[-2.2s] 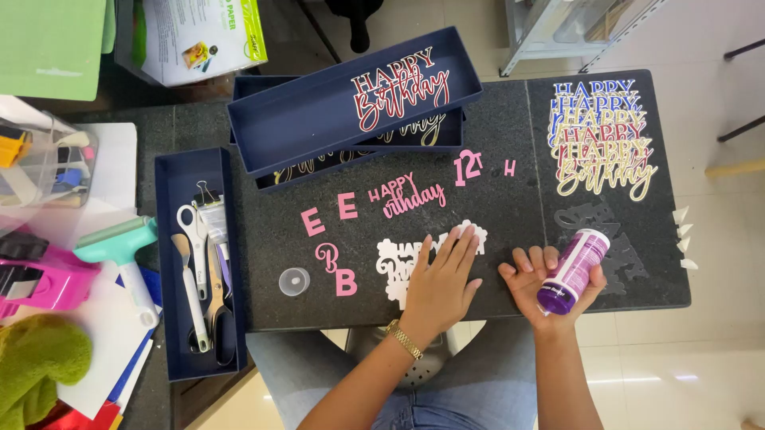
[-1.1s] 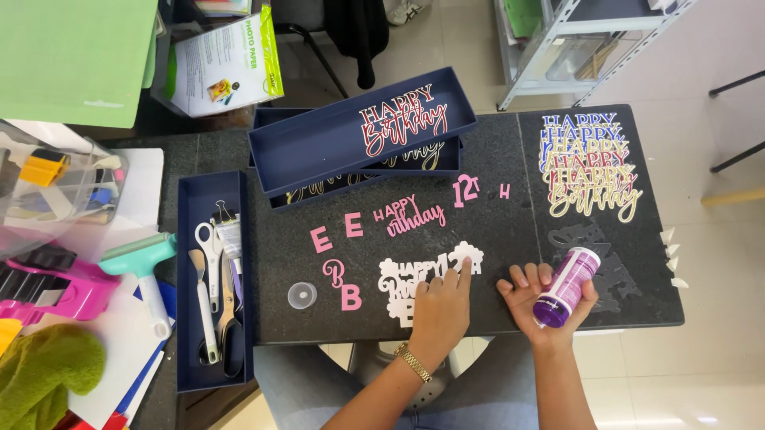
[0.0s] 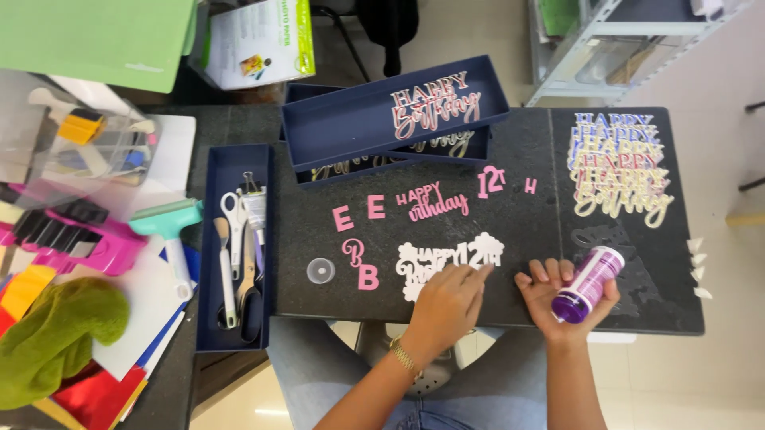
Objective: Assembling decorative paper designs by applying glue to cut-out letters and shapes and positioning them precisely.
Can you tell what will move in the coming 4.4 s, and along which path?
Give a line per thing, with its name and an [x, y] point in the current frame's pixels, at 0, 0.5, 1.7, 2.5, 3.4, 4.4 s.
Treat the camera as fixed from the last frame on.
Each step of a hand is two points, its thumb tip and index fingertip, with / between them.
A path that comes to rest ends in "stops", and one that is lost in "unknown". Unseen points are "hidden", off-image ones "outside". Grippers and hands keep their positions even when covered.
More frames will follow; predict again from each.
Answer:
left hand: [479, 287]/[493, 270] [314, 374]/[343, 384] [368, 224]/[366, 186] [369, 225]/[370, 206] [368, 224]/[380, 193] [373, 223]/[373, 196]

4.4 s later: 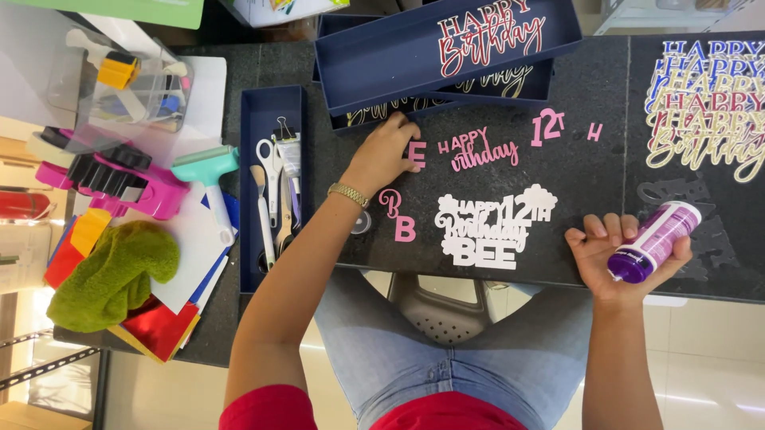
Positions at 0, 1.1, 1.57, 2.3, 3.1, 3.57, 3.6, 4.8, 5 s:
purple-capped glue bottle: [655, 241] [621, 202] [633, 182] stops
pink paper letter E: [416, 155] [452, 246] [488, 259] stops
left hand: [414, 171]/[416, 141] [458, 251]/[459, 241] [482, 266]/[495, 254] [481, 255]/[484, 243] [480, 252]/[484, 238] [481, 254]/[485, 239] [481, 254]/[485, 238] [478, 249]/[472, 248] [473, 248]/[471, 245]
right hand: [682, 240]/[631, 243] [641, 180]/[611, 175] [665, 178]/[610, 183] [491, 284]/[486, 261] [493, 280]/[493, 258] [497, 280]/[496, 258] [498, 280]/[498, 258] [408, 185]/[404, 156] [390, 177]/[383, 148]

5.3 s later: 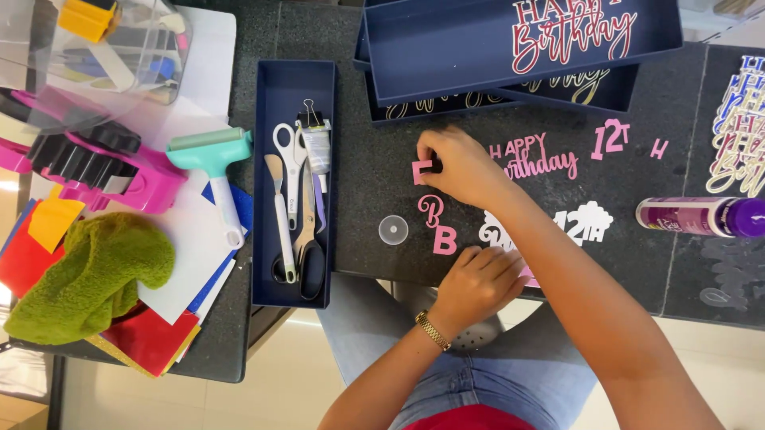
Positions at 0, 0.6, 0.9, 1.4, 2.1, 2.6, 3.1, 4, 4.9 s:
pink paper letter E: [422, 172] [565, 283] [555, 275] stops
left hand: [528, 273]/[523, 262] [543, 276]/[545, 262] [546, 276]/[545, 259] [548, 278]/[552, 262] [555, 285]/[563, 274] [555, 288]/[566, 274] [553, 289]/[565, 276] [516, 273]/[542, 261] [549, 299]/[551, 289]
right hand: [424, 180]/[426, 162] [567, 284]/[569, 273] [557, 277]/[556, 263] [562, 266]/[562, 256] [565, 286]/[570, 283] [566, 288]/[570, 284] [571, 291]/[574, 288] [565, 300]/[563, 292] [564, 305]/[562, 297]

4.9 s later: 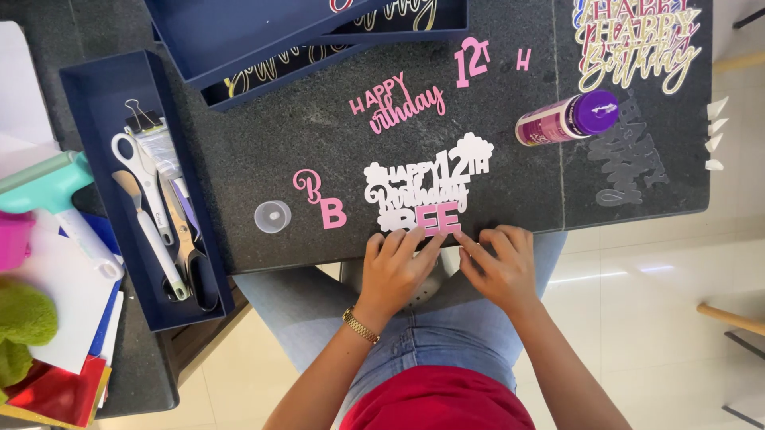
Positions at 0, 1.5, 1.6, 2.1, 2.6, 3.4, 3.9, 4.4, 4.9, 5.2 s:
pink paper letter E: [448, 217] [446, 218] [448, 218] [447, 217] [449, 220] [459, 233] [372, 272] [193, 320] [147, 346] [182, 357]
purple tweezers: [188, 208] [188, 208] [188, 208] [188, 208] [188, 208] [188, 208] [188, 208] [188, 208] [240, 268] [283, 318]
left hand: [438, 247]/[439, 237] [434, 243]/[440, 235] [435, 244]/[440, 235] [435, 248]/[440, 238] [435, 250]/[440, 240] [450, 256]/[435, 221] [358, 270]/[374, 247] [185, 327]/[195, 317] [135, 357]/[147, 339] [161, 363]/[184, 353]
right hand: [464, 248]/[458, 240] [451, 210]/[453, 203] [453, 209]/[456, 199] [453, 215]/[456, 205] [455, 217]/[457, 210] [464, 230]/[460, 222] [358, 297]/[363, 308] [183, 258]/[177, 257] [138, 259]/[142, 260] [263, 292]/[265, 304]

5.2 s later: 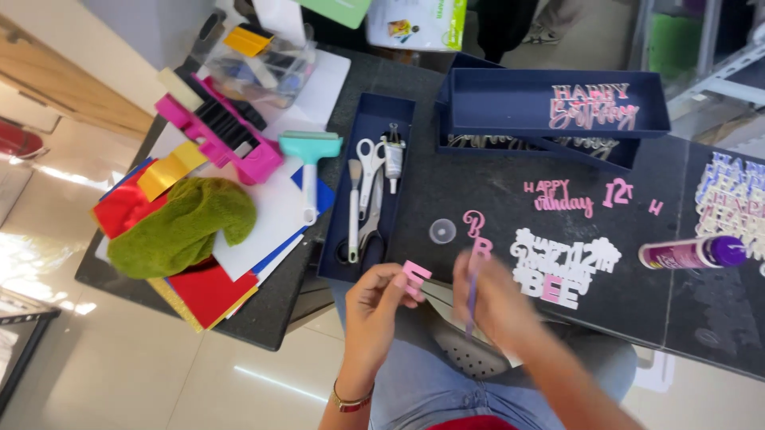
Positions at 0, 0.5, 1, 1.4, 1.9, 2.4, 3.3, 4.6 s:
pink paper letter E: [415, 279] [575, 324] [609, 350] [629, 326] [629, 329] [624, 336] [612, 328] [560, 297]
purple tweezers: [472, 293] [568, 356] [613, 364] [610, 375] [605, 372] [603, 368] [607, 370] hidden
left hand: [403, 276]/[415, 278] [563, 319]/[583, 312] [605, 345]/[639, 319] [620, 324]/[620, 314] [618, 328]/[620, 320] [613, 331]/[604, 332] [600, 323]/[594, 325] [569, 318]/[564, 330]
right hand: [467, 268]/[458, 279] [570, 371]/[560, 358] [621, 380]/[611, 367] [614, 378]/[604, 365] [606, 373]/[597, 361] [605, 370]/[596, 357] [609, 371]/[600, 358] [645, 266]/[681, 260]

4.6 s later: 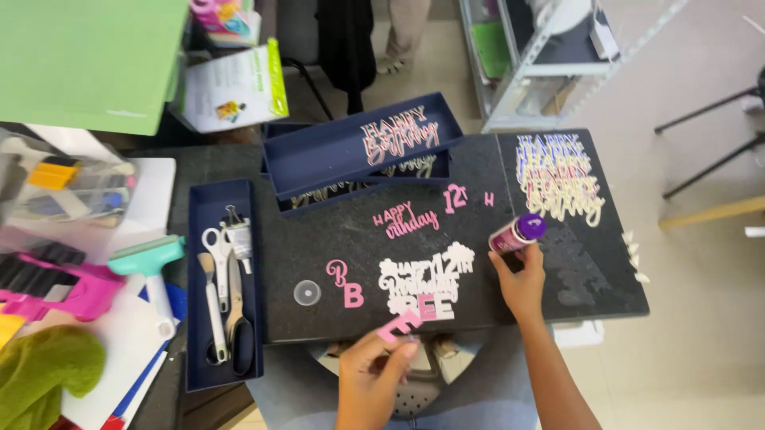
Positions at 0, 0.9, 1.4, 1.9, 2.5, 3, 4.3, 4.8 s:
purple-capped glue bottle: [516, 234] [484, 356] [495, 363] [496, 360] [491, 357] [530, 357] [706, 322] outside
pink paper letter E: [399, 326] [485, 383] [502, 403] [502, 397] [493, 391] [487, 391] [376, 341] [399, 339]
left hand: [410, 344]/[411, 357] [490, 401]/[494, 387] [494, 404]/[486, 400] [492, 397]/[485, 395] [485, 394]/[480, 389] [490, 395]/[482, 392] [392, 353]/[397, 352] [406, 362]/[407, 372]
right hand: [496, 253]/[520, 238] [523, 370]/[514, 326] [524, 359]/[526, 350] [537, 366]/[539, 360] [666, 407]/[659, 392] [677, 332]/[682, 314] [703, 336]/[681, 328] outside/[730, 422]

